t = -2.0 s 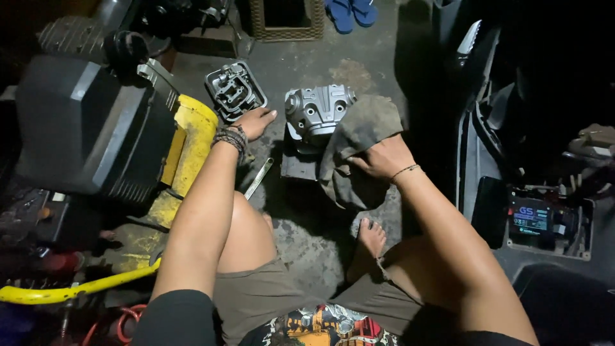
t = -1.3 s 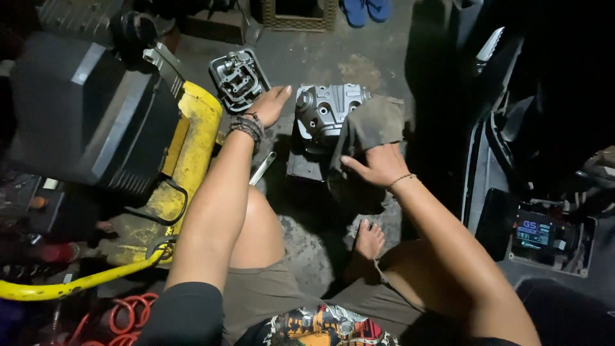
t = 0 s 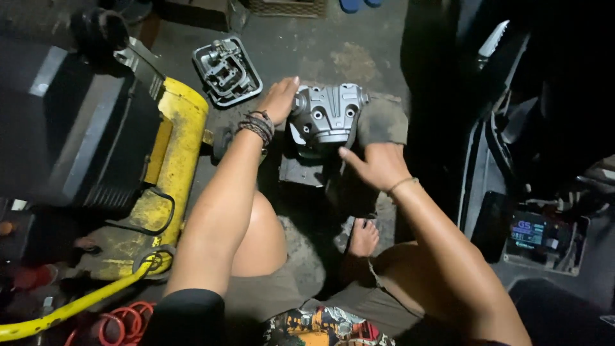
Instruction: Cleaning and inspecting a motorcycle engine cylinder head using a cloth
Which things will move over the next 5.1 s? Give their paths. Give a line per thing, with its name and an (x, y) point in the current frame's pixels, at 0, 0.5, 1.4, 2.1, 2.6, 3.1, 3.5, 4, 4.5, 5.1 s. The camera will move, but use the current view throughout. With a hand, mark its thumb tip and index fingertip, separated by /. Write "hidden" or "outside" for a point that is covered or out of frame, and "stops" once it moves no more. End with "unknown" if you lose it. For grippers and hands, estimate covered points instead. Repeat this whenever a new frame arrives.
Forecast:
dirty grey cloth rag: (377, 139) (368, 138) (360, 149) (353, 151) (359, 132) (364, 124) (360, 114) (362, 110) (368, 113) (361, 111)
left hand: (297, 77)/(291, 80) (297, 74)/(290, 79) (296, 83)/(291, 90) (297, 81)/(292, 84) (302, 80)/(292, 80) (296, 75)/(285, 71) (297, 76)/(281, 70) (295, 81)/(281, 70) (294, 80)/(283, 75) (296, 80)/(285, 79)
right hand: (343, 153)/(375, 174) (327, 158)/(361, 172) (329, 177)/(341, 141) (319, 178)/(331, 140) (328, 151)/(355, 153) (327, 142)/(361, 164) (327, 128)/(359, 150) (335, 122)/(369, 148) (332, 139)/(360, 146) (326, 131)/(359, 150)

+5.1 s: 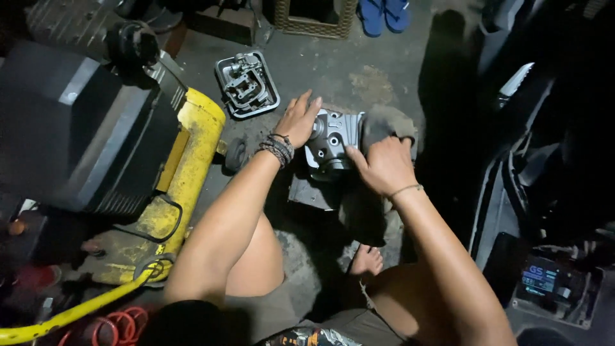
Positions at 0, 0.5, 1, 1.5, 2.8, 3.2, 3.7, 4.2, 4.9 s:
dirty grey cloth rag: (384, 132) (378, 125) (381, 122) (375, 120) (375, 137) (373, 139) (378, 125) (373, 134) (383, 164)
left hand: (320, 94)/(308, 90) (319, 91)/(308, 90) (321, 95)/(310, 92) (320, 95)/(312, 93) (326, 100)/(322, 102) stops
right hand: (347, 149)/(378, 170) (343, 142)/(373, 169) (350, 142)/(381, 165) (340, 150)/(372, 162) (342, 158)/(374, 171) (342, 163)/(376, 177) (340, 154)/(371, 162) (342, 158)/(374, 170) (350, 190)/(381, 198)

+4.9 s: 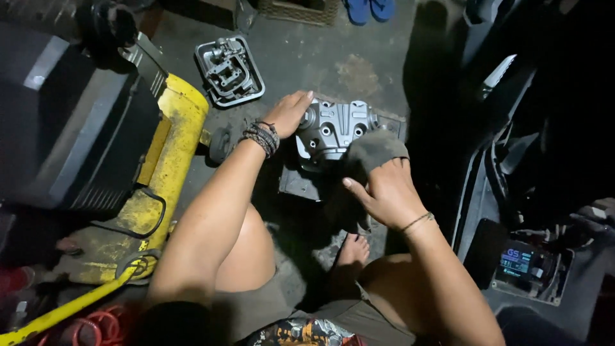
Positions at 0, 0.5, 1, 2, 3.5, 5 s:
dirty grey cloth rag: (371, 156) (364, 147) (360, 149) (361, 160) (355, 147) (359, 138)
right hand: (339, 182)/(369, 189) (335, 179)/(363, 177) (329, 182)/(347, 160) (351, 185)/(353, 155) (331, 183)/(359, 179) (335, 168)/(362, 168)

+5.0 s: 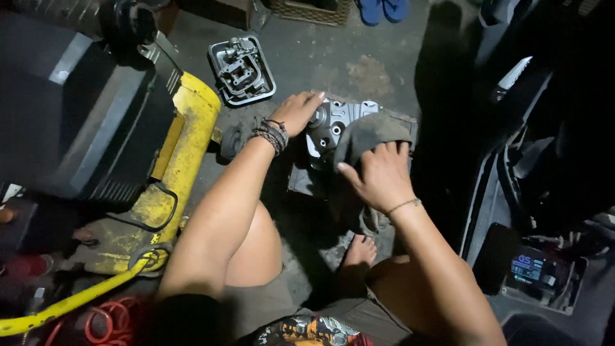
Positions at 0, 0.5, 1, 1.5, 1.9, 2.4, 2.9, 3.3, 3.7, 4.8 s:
dirty grey cloth rag: (369, 139) (391, 162) (390, 168) (394, 178) (367, 178) (374, 181) (375, 186) (402, 193) (378, 176) (364, 148)
left hand: (324, 92)/(311, 97) (323, 93)/(308, 95) (329, 85)/(323, 77) (379, 147)/(372, 141) (371, 127)/(361, 129) (341, 104)/(335, 112) (353, 115)/(353, 119) (381, 179)/(397, 171) (358, 202)/(359, 183) (324, 163)/(316, 97)
right hand: (344, 169)/(372, 170) (432, 144)/(409, 154) (436, 132)/(416, 122) (445, 118)/(410, 118) (370, 171)/(364, 174) (421, 155)/(404, 150) (414, 202)/(408, 185) (390, 195)/(423, 170) (371, 185)/(392, 194) (363, 170)/(377, 165)

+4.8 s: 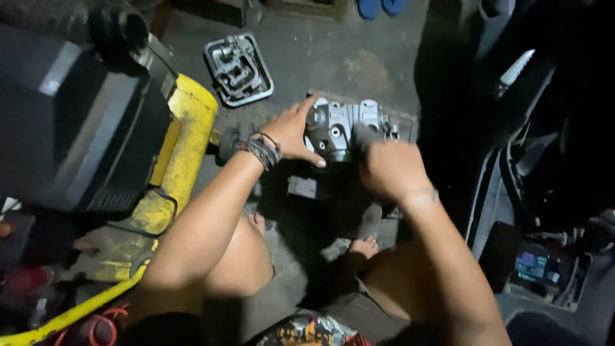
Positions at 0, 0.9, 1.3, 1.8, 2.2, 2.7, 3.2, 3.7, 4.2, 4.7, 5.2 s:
dirty grey cloth rag: (365, 149) (381, 145) (368, 176) (368, 175) (383, 156) (372, 151) (369, 152) (376, 152) (359, 163) (381, 169) (363, 153)
left hand: (325, 164)/(316, 97) (326, 161)/(316, 92) (326, 160)/(314, 91) (325, 159)/(313, 91) (327, 158)/(314, 89) (327, 157)/(312, 90) (323, 155)/(311, 90) (326, 160)/(314, 90) (324, 157)/(312, 87) (323, 155)/(303, 89) (337, 152)/(314, 109)
right hand: (364, 172)/(378, 167) (384, 162)/(395, 160) (381, 144)/(392, 143) (383, 157)/(390, 157) (375, 179)/(383, 179) (360, 188)/(373, 182) (357, 184)/(369, 180) (359, 180)/(372, 183) (359, 177)/(356, 161) (381, 176)/(389, 181) (375, 169)/(380, 171)

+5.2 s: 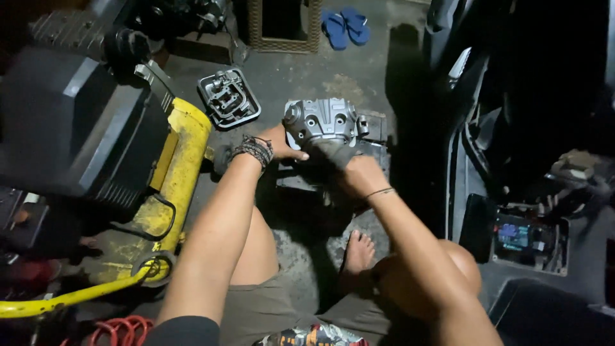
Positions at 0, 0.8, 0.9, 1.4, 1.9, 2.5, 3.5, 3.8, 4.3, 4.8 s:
dirty grey cloth rag: (336, 157) (345, 145) (327, 146) (354, 149) (325, 138) (343, 160) (345, 164) (351, 161) (344, 160) (340, 154)
left hand: (311, 154)/(289, 123) (309, 149)/(286, 134) (306, 149)/(286, 136) (311, 154)/(285, 134) (305, 154)/(281, 134) (310, 156)/(285, 132) (307, 159)/(285, 139) (303, 159)/(283, 137) (298, 161)/(273, 158) (312, 164)/(312, 152)
right hand: (349, 169)/(354, 170) (351, 159)/(355, 161) (337, 163)/(340, 166) (356, 162)/(359, 165) (335, 160)/(336, 166) (344, 173)/(348, 176) (341, 185)/(352, 182) (344, 179)/(346, 159) (335, 184)/(352, 179) (339, 179)/(355, 175)

